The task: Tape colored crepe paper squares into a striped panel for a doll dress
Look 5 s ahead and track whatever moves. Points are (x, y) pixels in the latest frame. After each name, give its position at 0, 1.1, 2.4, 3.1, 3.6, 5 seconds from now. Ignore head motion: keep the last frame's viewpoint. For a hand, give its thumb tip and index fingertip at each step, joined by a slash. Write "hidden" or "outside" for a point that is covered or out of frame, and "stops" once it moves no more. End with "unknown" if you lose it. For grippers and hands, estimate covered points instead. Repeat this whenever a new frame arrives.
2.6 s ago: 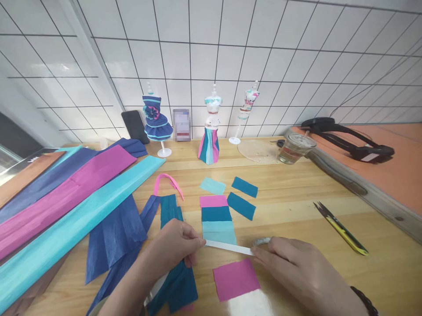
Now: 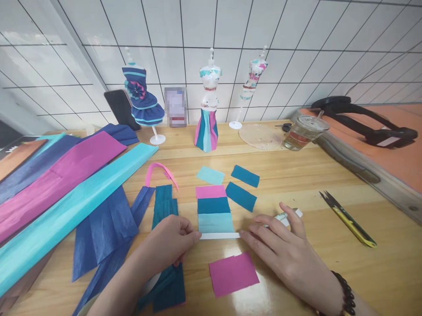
roll of double-sided tape with white tail: (288, 219) (287, 218) (283, 213) (286, 218) (274, 217) (274, 217)
left hand: (202, 233)/(191, 246) (201, 234)/(190, 246) (198, 235)/(189, 245) (192, 237)/(188, 244) (191, 235)/(183, 244) (210, 254)/(208, 271)
right hand: (261, 242)/(242, 236) (258, 241)/(243, 237) (250, 245)/(233, 237) (250, 246)/(233, 237) (249, 248)/(232, 239) (238, 258)/(234, 269)

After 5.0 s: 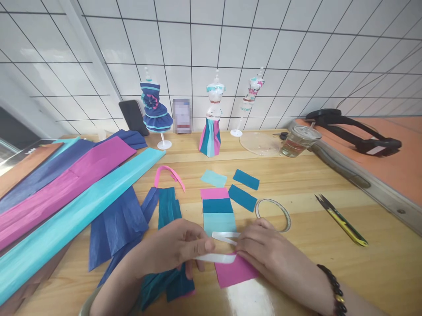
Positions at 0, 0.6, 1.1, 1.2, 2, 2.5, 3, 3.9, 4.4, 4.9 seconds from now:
pink crepe paper square: (235, 272) (235, 272) (237, 267) (237, 267) (229, 257) (226, 254) (220, 245) stops
left hand: (217, 242)/(214, 259) (212, 248)/(212, 248) (219, 266)/(215, 271) (219, 266)/(214, 272) (215, 256)/(216, 253) (211, 252)/(211, 255) (210, 241)/(203, 246) (212, 238)/(205, 243) (210, 237)/(205, 238) (207, 235)/(202, 233)
right hand: (241, 247)/(237, 260) (296, 238)/(287, 237) (318, 247)/(295, 235) (325, 247)/(298, 233) (253, 256)/(255, 263) (247, 249)/(251, 260) (244, 254)/(233, 248) (247, 255)/(230, 245) (247, 251)/(234, 244) (248, 249)/(233, 243)

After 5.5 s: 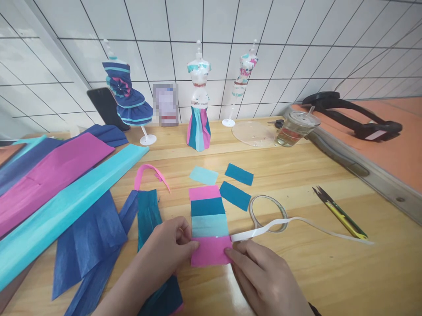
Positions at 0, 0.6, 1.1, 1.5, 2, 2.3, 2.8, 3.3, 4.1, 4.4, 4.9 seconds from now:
left hand: (195, 243)/(190, 246) (197, 242)/(191, 244) (196, 241)/(191, 244) (198, 240)/(191, 243) (198, 242)/(191, 244) (196, 242)/(191, 245) (196, 242)/(192, 245) (195, 238)/(190, 244) (190, 235)/(189, 237) (188, 225)/(187, 228) (180, 244)/(186, 252)
right hand: (240, 259)/(225, 250) (240, 259)/(224, 250) (240, 258)/(225, 251) (241, 258)/(226, 251) (242, 261)/(226, 251) (242, 263)/(223, 243) (234, 258)/(220, 241) (233, 259)/(220, 244) (235, 262)/(225, 243) (235, 265)/(223, 248) (234, 268)/(223, 250)

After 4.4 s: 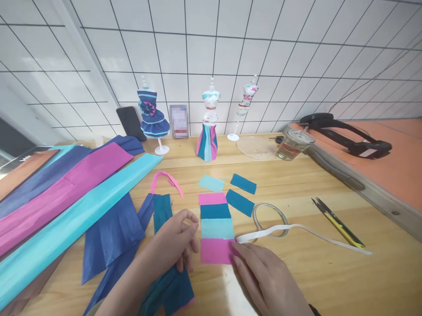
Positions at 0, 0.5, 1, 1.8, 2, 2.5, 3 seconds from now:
left hand: (200, 223)/(198, 226) (192, 241)/(197, 249) (193, 226)/(195, 215) (203, 233)/(204, 211) (197, 225)/(201, 207) (197, 216)/(198, 204) (196, 214)/(197, 204)
right hand: (241, 260)/(231, 245) (241, 262)/(230, 247) (240, 263)/(230, 248) (244, 259)/(232, 251) (246, 259)/(236, 263) (248, 261)/(258, 286) (244, 263)/(246, 282)

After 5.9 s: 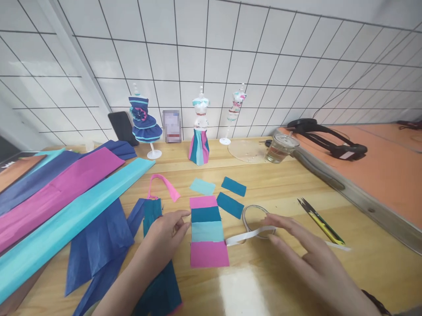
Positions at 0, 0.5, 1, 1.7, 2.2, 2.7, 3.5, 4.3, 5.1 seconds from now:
pink crepe paper square: (210, 255) (210, 255) (210, 255) (207, 252) (202, 249) (204, 245) (214, 238) (211, 259) (213, 258)
left hand: (188, 221)/(191, 215) (186, 221)/(188, 215) (188, 222)/(190, 216) (184, 221)/(189, 216) (184, 222)/(190, 226) (191, 245)/(197, 245) (192, 230)/(201, 225) (215, 247)/(213, 259) (216, 247)/(207, 263)
right hand: (278, 241)/(270, 221) (256, 243)/(245, 239) (264, 253)/(255, 251) (211, 275)/(203, 271) (210, 258)/(205, 265) (209, 246)/(206, 252) (210, 238)/(212, 247) (221, 273)/(214, 266) (258, 246)/(248, 239)

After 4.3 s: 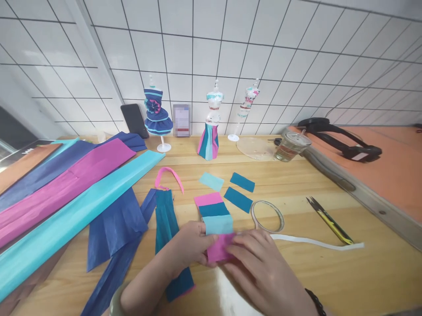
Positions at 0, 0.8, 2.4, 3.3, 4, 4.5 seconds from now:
pink crepe paper square: (220, 248) (225, 247) (225, 240) (225, 238) (223, 238) (221, 238)
yellow and black thread snips: (332, 222) (332, 222) (332, 222) (282, 279) (254, 258) (251, 249)
left hand: (227, 236)/(224, 247) (228, 235)/(219, 250) (227, 227)/(214, 242) (230, 226)/(223, 238) (225, 222)/(226, 234) (224, 221)/(223, 238)
right hand: (234, 259)/(227, 253) (268, 238)/(257, 232) (281, 227)/(269, 223) (283, 254)/(262, 262) (250, 237)/(247, 262) (251, 229)/(253, 264)

